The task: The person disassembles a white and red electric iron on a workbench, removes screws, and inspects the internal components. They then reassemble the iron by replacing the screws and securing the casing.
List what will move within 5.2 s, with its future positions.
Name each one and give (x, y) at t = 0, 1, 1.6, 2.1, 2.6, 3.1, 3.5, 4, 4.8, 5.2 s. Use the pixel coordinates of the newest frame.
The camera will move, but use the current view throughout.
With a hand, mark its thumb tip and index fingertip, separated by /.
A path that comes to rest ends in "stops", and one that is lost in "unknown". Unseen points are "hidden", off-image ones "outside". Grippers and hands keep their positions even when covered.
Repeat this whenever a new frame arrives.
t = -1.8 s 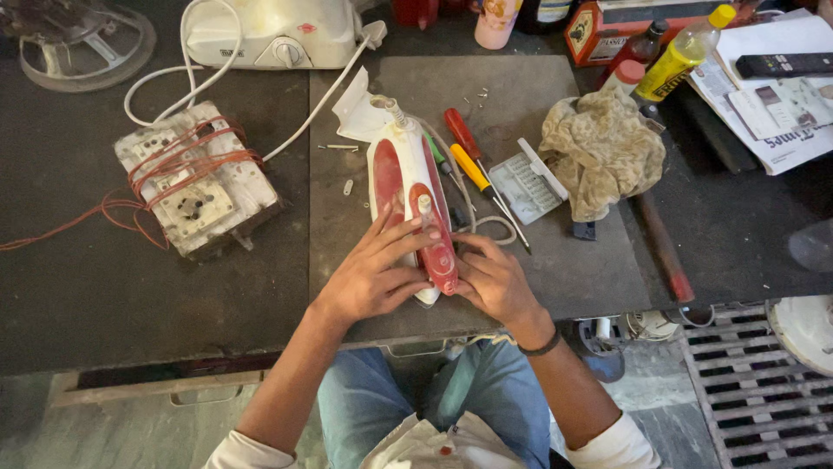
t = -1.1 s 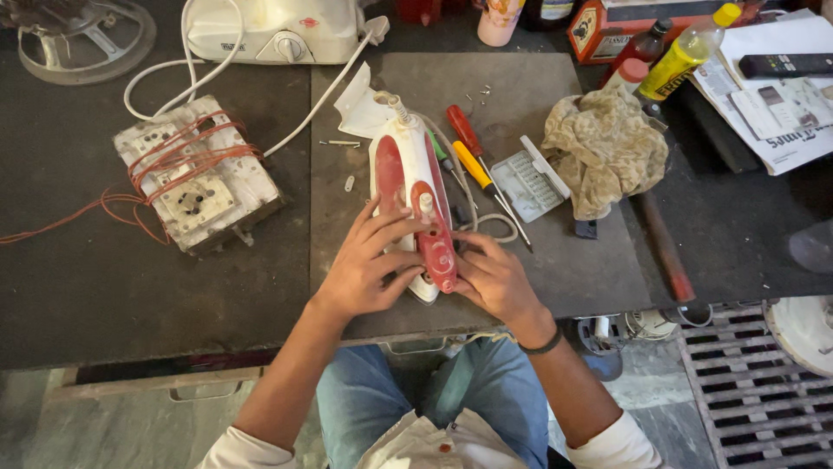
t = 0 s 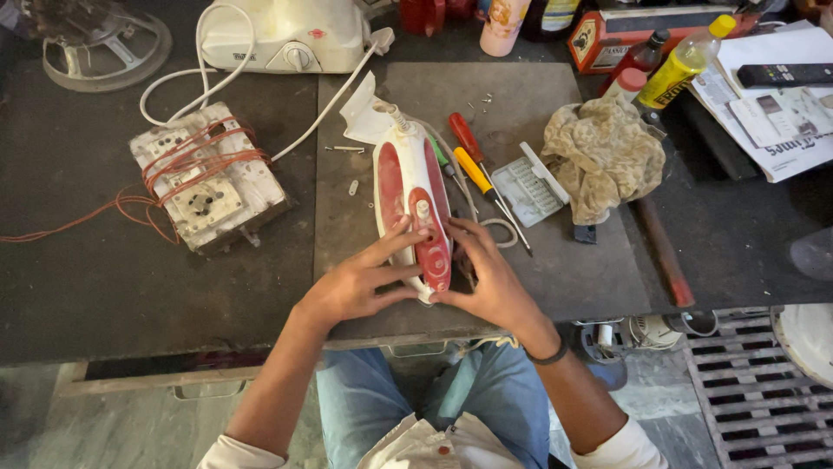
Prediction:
left hand: (414, 300)/(422, 271) (369, 180)/(377, 156) (368, 185)/(374, 164) (369, 178)/(371, 159) (376, 191)/(367, 174) (443, 281)/(434, 207) (436, 295)/(438, 216) (433, 294)/(437, 219) (420, 280)/(430, 221) (420, 270)/(430, 212)
right hand: (433, 301)/(445, 226) (430, 298)/(444, 216) (430, 304)/(449, 226) (428, 307)/(447, 229) (451, 315)/(457, 234) (447, 305)/(454, 227) (448, 309)/(457, 240) (447, 318)/(454, 227) (441, 318)/(432, 251) (437, 319)/(422, 276)

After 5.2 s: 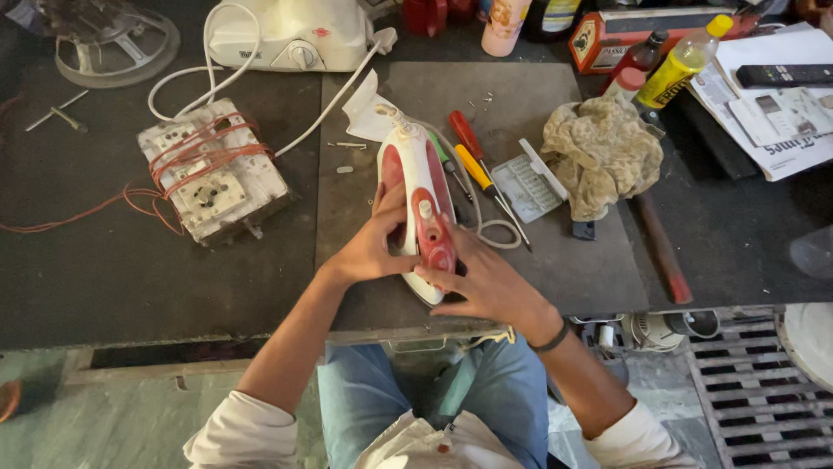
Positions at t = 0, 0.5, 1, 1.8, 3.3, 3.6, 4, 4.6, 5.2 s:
white and red electric iron: (414, 207) (443, 177) (447, 169) (413, 170) (409, 173) stops
left hand: (420, 265)/(430, 207) (396, 209)/(393, 151) (399, 200)/(377, 142) (382, 195)/(359, 148) (396, 200)/(358, 141) (391, 200)/(356, 145) (389, 191)/(355, 144) (387, 204)/(353, 150) (391, 221)/(349, 149)
right hand: (436, 314)/(421, 270) (464, 263)/(486, 214) (515, 217)/(530, 163) (470, 233)/(475, 169) (473, 230)/(479, 193) (472, 229)/(479, 194) (468, 236)/(474, 198) (473, 234)/(480, 198) (462, 244)/(477, 192)

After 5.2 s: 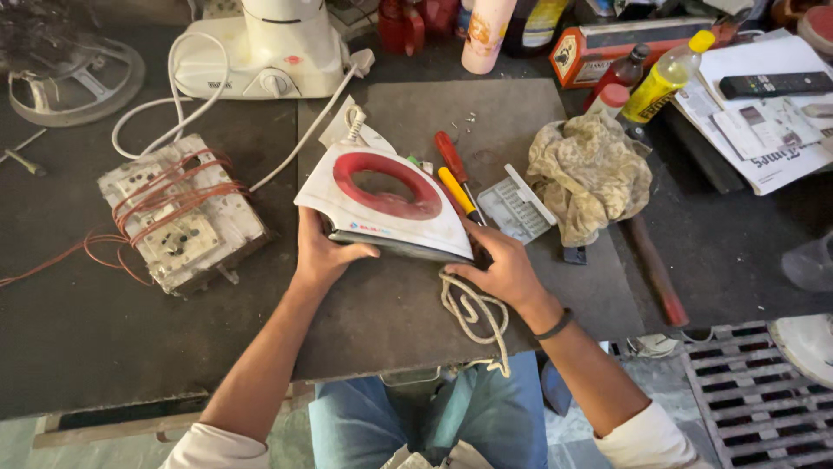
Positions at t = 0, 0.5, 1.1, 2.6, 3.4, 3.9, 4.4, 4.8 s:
white and red electric iron: (385, 203) (380, 213) (384, 216) (425, 224) (419, 236) (406, 233) (365, 219) (369, 218)
left hand: (373, 255)/(326, 181) (381, 276)/(327, 191) (390, 279)/(325, 207) (405, 263)/(404, 210) (406, 278)/(409, 226) (401, 272)/(396, 212) (365, 256)/(374, 239) (373, 257)/(386, 231)
right hand: (448, 272)/(461, 218) (413, 276)/(398, 202) (418, 265)/(403, 206) (452, 240)/(431, 197) (435, 271)/(417, 208) (427, 257)/(416, 208) (422, 248)/(411, 207) (424, 246)/(416, 201)

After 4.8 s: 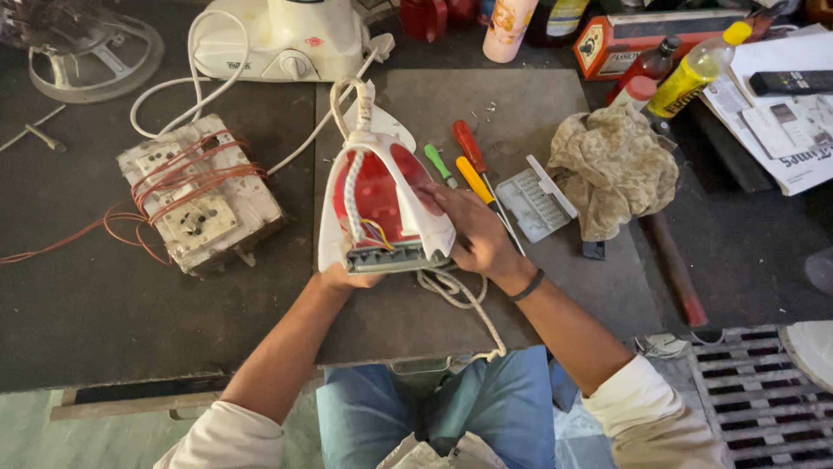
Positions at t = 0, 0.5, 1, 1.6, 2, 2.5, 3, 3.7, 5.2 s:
white and red electric iron: (385, 206) (411, 231) (431, 239) (432, 234) (408, 206) (426, 224) (425, 220) (416, 217) (405, 226)
left hand: (386, 246)/(400, 220) (413, 273)/(412, 218) (424, 283)/(432, 222) (428, 276)/(429, 220) (418, 261)/(393, 183) (426, 257)/(418, 200) (424, 253)/(413, 197) (418, 263)/(411, 202) (374, 226)/(397, 179)
right hand: (442, 237)/(437, 191) (434, 249)/(441, 206) (495, 303)/(508, 271) (432, 282)/(440, 272) (415, 251)/(418, 241) (424, 274)/(426, 262) (435, 281)/(450, 257) (455, 257)/(493, 220) (439, 227)/(440, 178)

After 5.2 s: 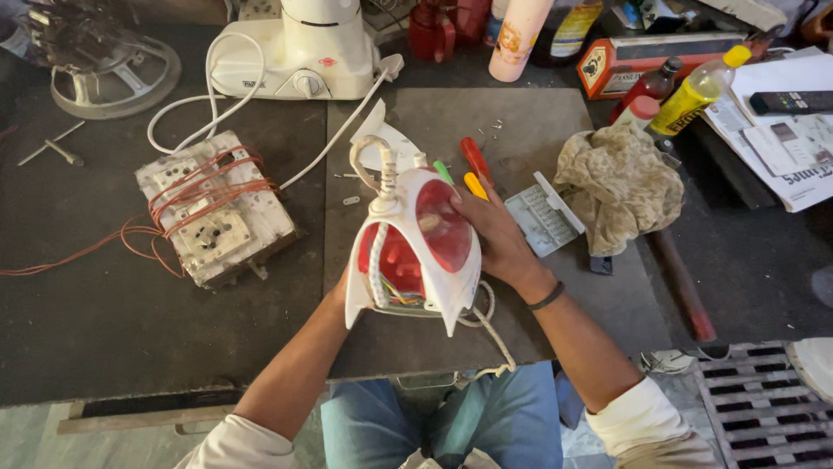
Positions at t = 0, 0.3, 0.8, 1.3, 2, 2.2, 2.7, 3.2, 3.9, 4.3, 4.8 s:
white and red electric iron: (416, 244) (407, 224) (400, 212) (394, 201) (396, 187) (397, 185) (407, 170) (389, 229) (392, 253) (398, 240) (395, 245)
left hand: (387, 244)/(409, 197) (406, 281)/(391, 219) (403, 275)/(399, 236) (397, 267)/(386, 225) (361, 238)/(364, 195) (366, 237)/(371, 195) (390, 229)/(368, 192) (329, 218)/(338, 205) (362, 328)/(354, 262) (347, 293)/(304, 233) (421, 286)/(418, 227)
right hand: (450, 245)/(453, 197) (470, 237)/(476, 191) (466, 240)/(475, 191) (457, 245)/(483, 186) (455, 265)/(476, 192) (458, 259)/(481, 190) (476, 234)/(493, 193) (483, 246)/(486, 221) (485, 249)/(480, 228) (488, 238)/(485, 222) (488, 247)/(483, 229)

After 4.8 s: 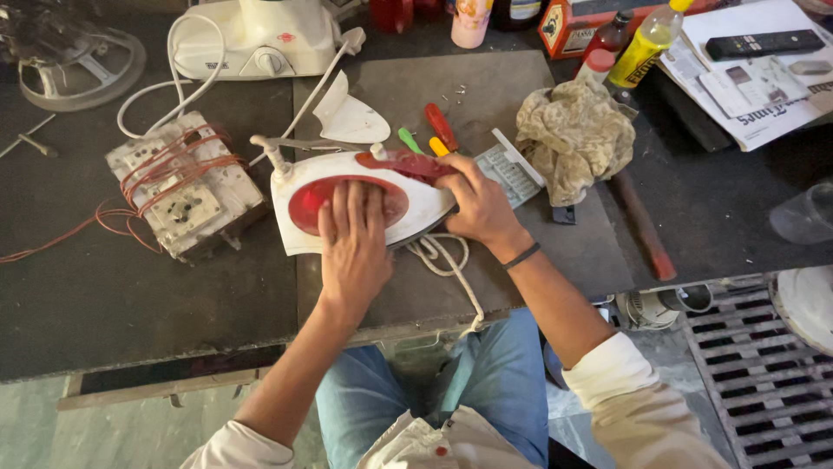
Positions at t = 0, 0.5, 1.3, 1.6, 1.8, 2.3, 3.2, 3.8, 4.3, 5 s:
white and red electric iron: (358, 206) (358, 214) (347, 213) (356, 219) (362, 224) (375, 220) (376, 224) (374, 221) (370, 221) (360, 223)
left hand: (387, 244)/(374, 184) (388, 251)/(371, 200) (381, 242)/(349, 196) (378, 257)/(359, 208) (381, 270)/(370, 217) (382, 263)/(389, 212) (398, 266)/(386, 226) (440, 229)/(423, 199) (441, 228)/(424, 196) (436, 218)/(419, 192)
right hand: (451, 203)/(442, 185) (455, 219)/(438, 192) (436, 277)/(414, 253) (456, 253)/(434, 216) (463, 233)/(438, 205) (468, 239)/(434, 211) (452, 254)/(445, 215) (466, 240)/(448, 217) (466, 231)/(445, 208) (453, 230)/(440, 208)

